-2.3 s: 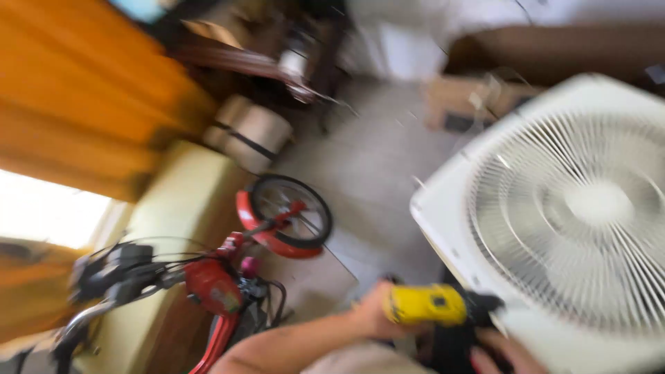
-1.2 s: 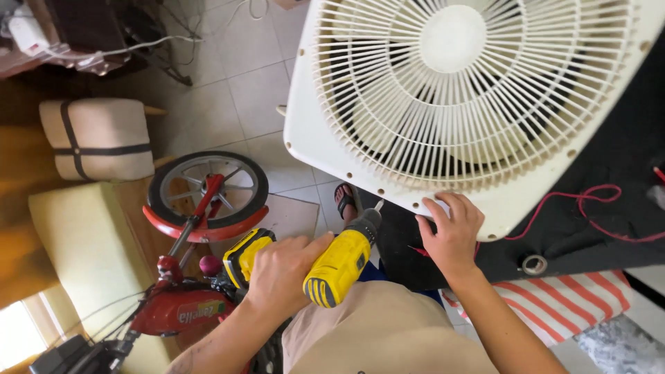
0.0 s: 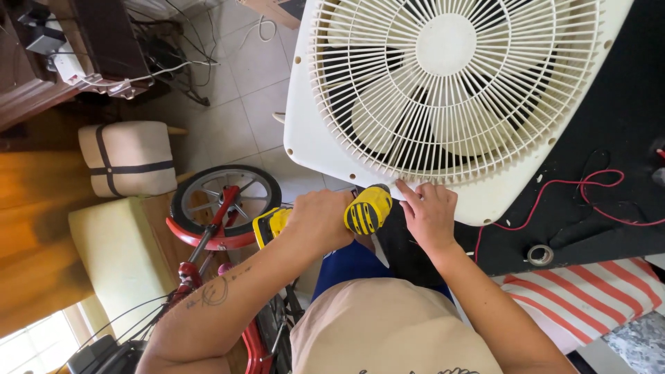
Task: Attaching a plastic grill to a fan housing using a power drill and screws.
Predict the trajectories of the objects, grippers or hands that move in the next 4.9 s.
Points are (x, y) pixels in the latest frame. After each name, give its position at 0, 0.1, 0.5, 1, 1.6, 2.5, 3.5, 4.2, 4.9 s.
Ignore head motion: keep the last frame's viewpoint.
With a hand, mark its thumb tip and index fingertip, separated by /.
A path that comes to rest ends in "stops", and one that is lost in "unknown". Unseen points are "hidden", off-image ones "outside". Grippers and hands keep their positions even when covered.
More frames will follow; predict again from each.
yellow and black cordless drill: (359, 213) (363, 214) (373, 209) (385, 214) (371, 221) (393, 229) (402, 215) (376, 242) (381, 229)
left hand: (352, 234)/(350, 214) (359, 236)/(354, 216) (363, 228)/(359, 211) (367, 228)/(365, 212) (353, 238)/(356, 220) (368, 238)/(368, 224) (380, 230)/(379, 222) (359, 265)/(360, 238) (367, 248)/(366, 225)
right hand: (404, 201)/(398, 184) (405, 201)/(399, 184) (406, 202)/(397, 185) (408, 202)/(395, 185) (405, 202)/(396, 185) (404, 202)/(399, 187) (404, 193)/(419, 194) (403, 202)/(396, 188) (404, 202)/(396, 188)

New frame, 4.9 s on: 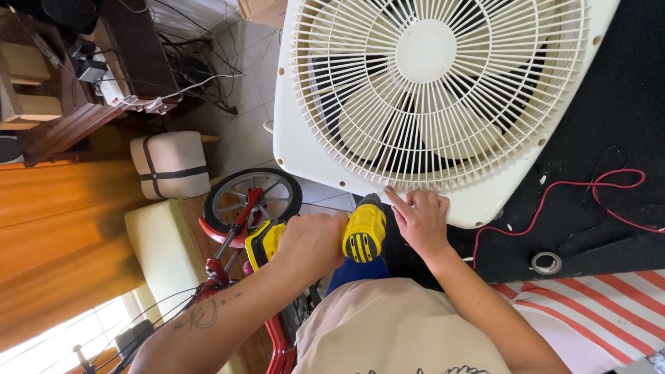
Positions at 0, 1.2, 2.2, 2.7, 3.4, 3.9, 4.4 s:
yellow and black cordless drill: (357, 234) (363, 227) (262, 235) (231, 231) (238, 187) (245, 175) (239, 169)
left hand: (342, 252)/(342, 230) (346, 241)/(345, 222) (259, 254)/(259, 230) (216, 255)/(225, 227) (215, 194)/(222, 188) (227, 193)/(232, 182) (224, 185)/(230, 173)
right hand: (396, 205)/(386, 192) (395, 205)/(385, 192) (390, 205)/(391, 192) (392, 204)/(397, 189) (379, 195)/(439, 188) (377, 195)/(436, 186) (366, 193)/(430, 183)

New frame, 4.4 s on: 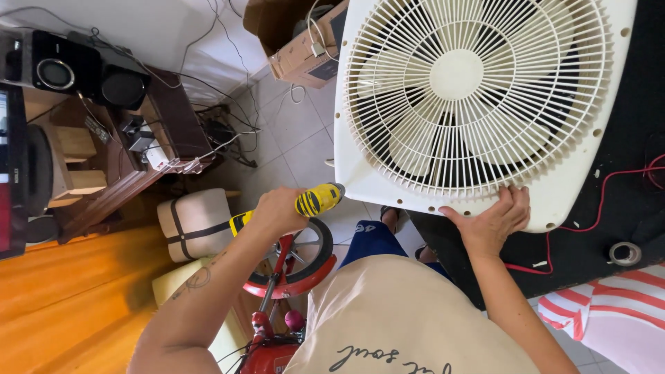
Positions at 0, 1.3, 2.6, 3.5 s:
yellow and black cordless drill: (314, 202) (278, 223) (274, 145) (319, 110)
left hand: (302, 218)/(305, 207) (275, 239)/(272, 218) (264, 143)/(269, 135) (300, 108)/(301, 103)
right hand: (437, 208)/(502, 186) (455, 210)/(510, 189) stops

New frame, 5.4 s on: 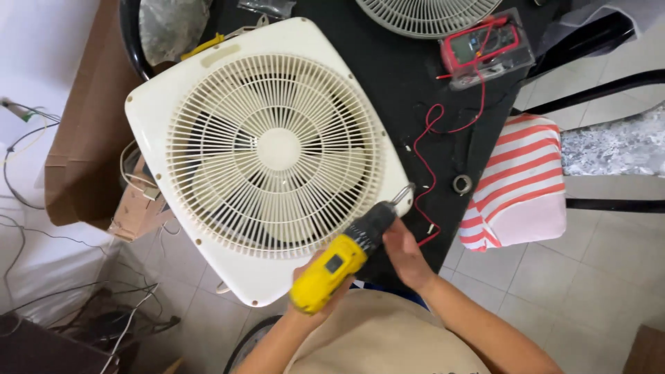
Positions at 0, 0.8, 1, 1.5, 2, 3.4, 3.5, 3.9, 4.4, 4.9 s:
yellow and black cordless drill: (332, 268) (426, 106) (424, 99) (421, 87) (421, 84) (400, 105) (401, 111) stops
left hand: (347, 276)/(336, 255) (334, 352)/(326, 347) (332, 372)/(326, 368) (335, 359)/(328, 354) (257, 329)/(242, 327) (233, 304)/(218, 299) (240, 301)/(222, 296) (268, 306)/(221, 301) (264, 306)/(220, 303) (241, 297)/(225, 299)
right hand: (390, 241)/(380, 215) (441, 60)/(436, 65) (437, 51)/(429, 60) (432, 47)/(425, 49) (445, 93)/(454, 90) (385, 119)/(401, 108) (400, 151)/(404, 143) (389, 227)/(410, 191) (387, 225)/(407, 192) (402, 218)/(410, 195)

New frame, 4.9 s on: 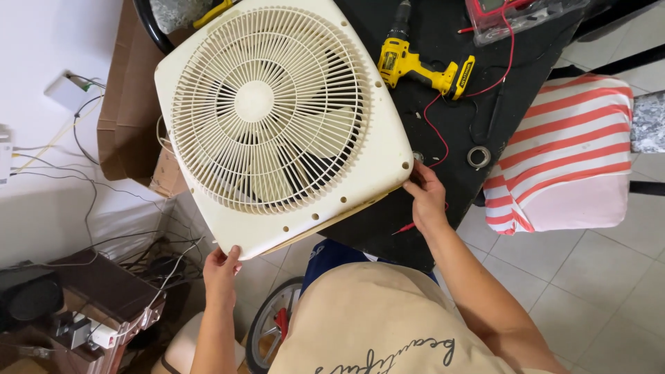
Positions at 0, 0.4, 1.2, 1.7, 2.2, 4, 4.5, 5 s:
white box fan housing with plastic grill: (253, 102) (251, 100) (252, 103) (253, 110) (246, 125) (246, 126) (266, 110) (249, 118)
left hand: (238, 247)/(228, 247) (231, 248)/(232, 249) (236, 246)/(228, 249) (292, 221)/(278, 208) (361, 232)/(348, 189) (367, 206)/(359, 187) (361, 201)/(359, 188) (356, 228)/(353, 211)
right hand: (402, 184)/(413, 160) (415, 169)/(411, 159) (410, 169)/(409, 163) (408, 173)/(409, 167) (406, 188)/(407, 182) unknown

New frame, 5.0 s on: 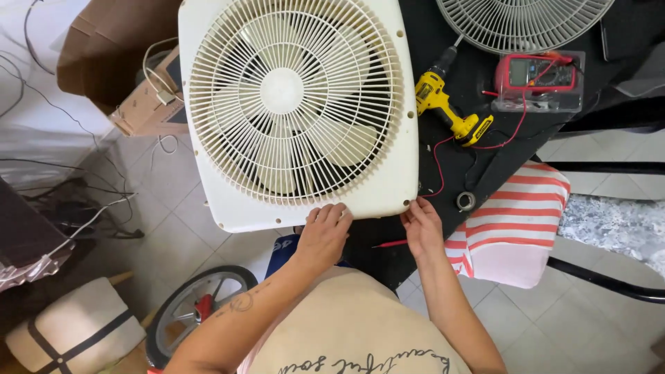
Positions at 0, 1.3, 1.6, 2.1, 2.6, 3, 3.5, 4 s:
left hand: (345, 235)/(349, 219) (328, 236)/(330, 221) (328, 235)/(331, 220) (334, 233)/(336, 219) (372, 226)/(377, 213) (368, 230)/(377, 212) (369, 230)/(377, 211) (370, 217)/(376, 192)
right hand: (411, 201)/(415, 197) (408, 203)/(412, 196) (407, 202)/(410, 195) (406, 203)/(409, 195) (402, 206)/(406, 199) (396, 202)/(401, 196) (394, 205)/(403, 195) (411, 206)/(412, 199)

